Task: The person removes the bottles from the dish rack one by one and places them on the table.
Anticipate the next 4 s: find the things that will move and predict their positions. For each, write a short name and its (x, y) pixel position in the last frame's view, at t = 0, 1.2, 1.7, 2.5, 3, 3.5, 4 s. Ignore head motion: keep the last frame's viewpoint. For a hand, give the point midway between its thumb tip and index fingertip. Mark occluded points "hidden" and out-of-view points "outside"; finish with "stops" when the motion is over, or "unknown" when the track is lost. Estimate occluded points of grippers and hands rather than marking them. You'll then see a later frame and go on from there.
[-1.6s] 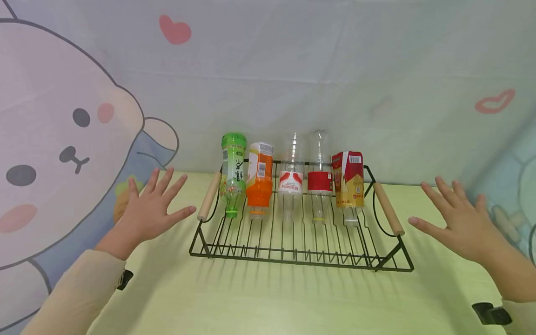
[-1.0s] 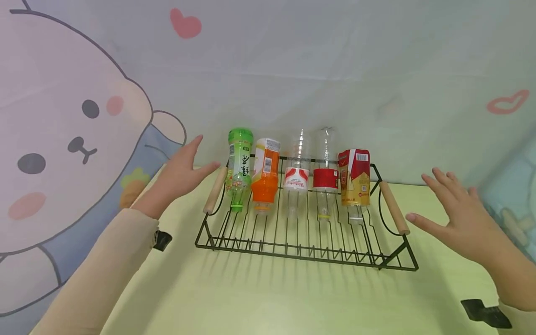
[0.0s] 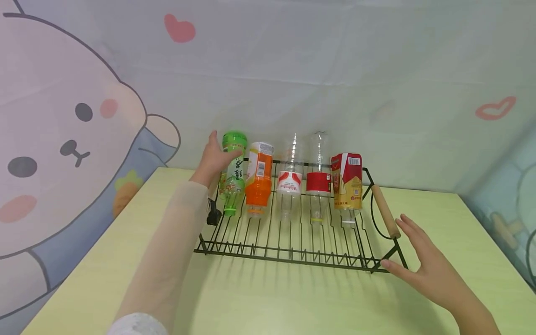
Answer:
green tea bottle: (233, 172) (233, 172) (233, 172) (234, 167) (234, 163) (242, 154) (267, 151)
left hand: (228, 141) (236, 165) (236, 166) (237, 159) (238, 155) (247, 147) (271, 145)
right hand: (380, 233) (376, 237) (376, 237) (376, 236) (377, 236) (380, 224) (374, 200)

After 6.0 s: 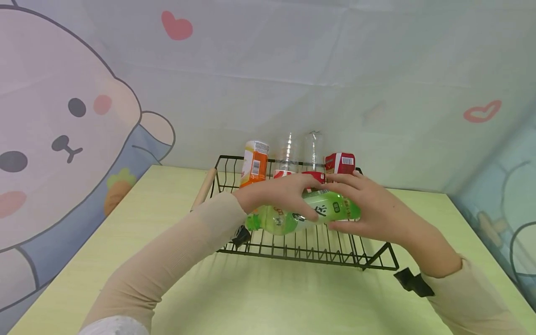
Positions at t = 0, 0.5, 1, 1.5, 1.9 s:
green tea bottle: hidden (304, 217) (304, 219) (305, 214) (312, 205)

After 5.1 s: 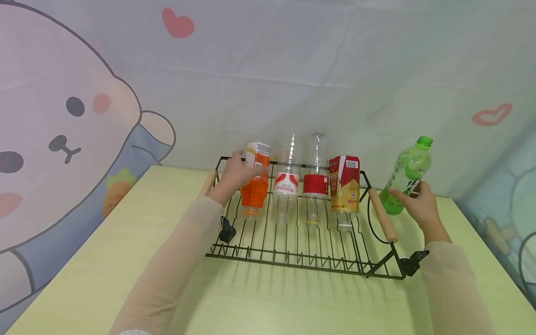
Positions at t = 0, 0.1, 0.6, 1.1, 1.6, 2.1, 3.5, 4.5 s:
green tea bottle: (406, 176) (406, 177) (403, 184) (399, 187) stops
orange juice bottle: (255, 180) (255, 180) (255, 180) (255, 180) (256, 179) (254, 178) (255, 156) (279, 166)
left hand: (254, 159) (254, 162) (256, 170) (255, 173) (255, 177) (254, 176) (254, 160) (274, 167)
right hand: (392, 182) (391, 184) (388, 189) (386, 191) (387, 192) (395, 190) (429, 168) (417, 149)

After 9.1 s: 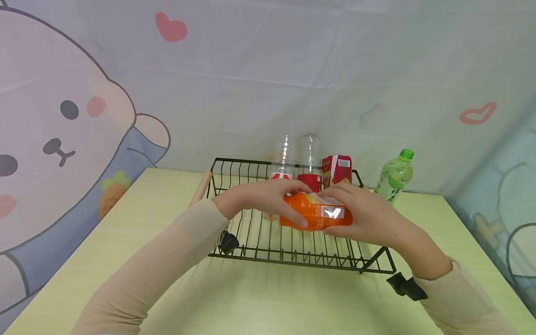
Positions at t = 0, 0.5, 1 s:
orange juice bottle: (312, 211) (322, 206) (332, 197)
left hand: (306, 208) (300, 199) (296, 192)
right hand: (317, 213) (324, 208) (336, 201)

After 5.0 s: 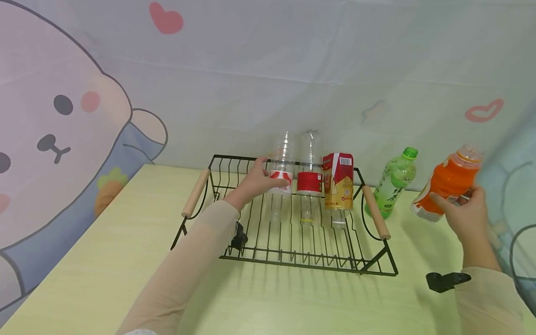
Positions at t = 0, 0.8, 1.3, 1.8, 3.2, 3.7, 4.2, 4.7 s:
orange juice bottle: (447, 184) (432, 195) (431, 199) (429, 199) stops
clear water bottle with white and red label: (281, 177) (280, 176) (281, 176) (281, 175) (280, 169) (283, 164) (286, 160) (288, 161)
right hand: (435, 186) (424, 196) (422, 200) (421, 201) (432, 197) (452, 181) (460, 167) (443, 152)

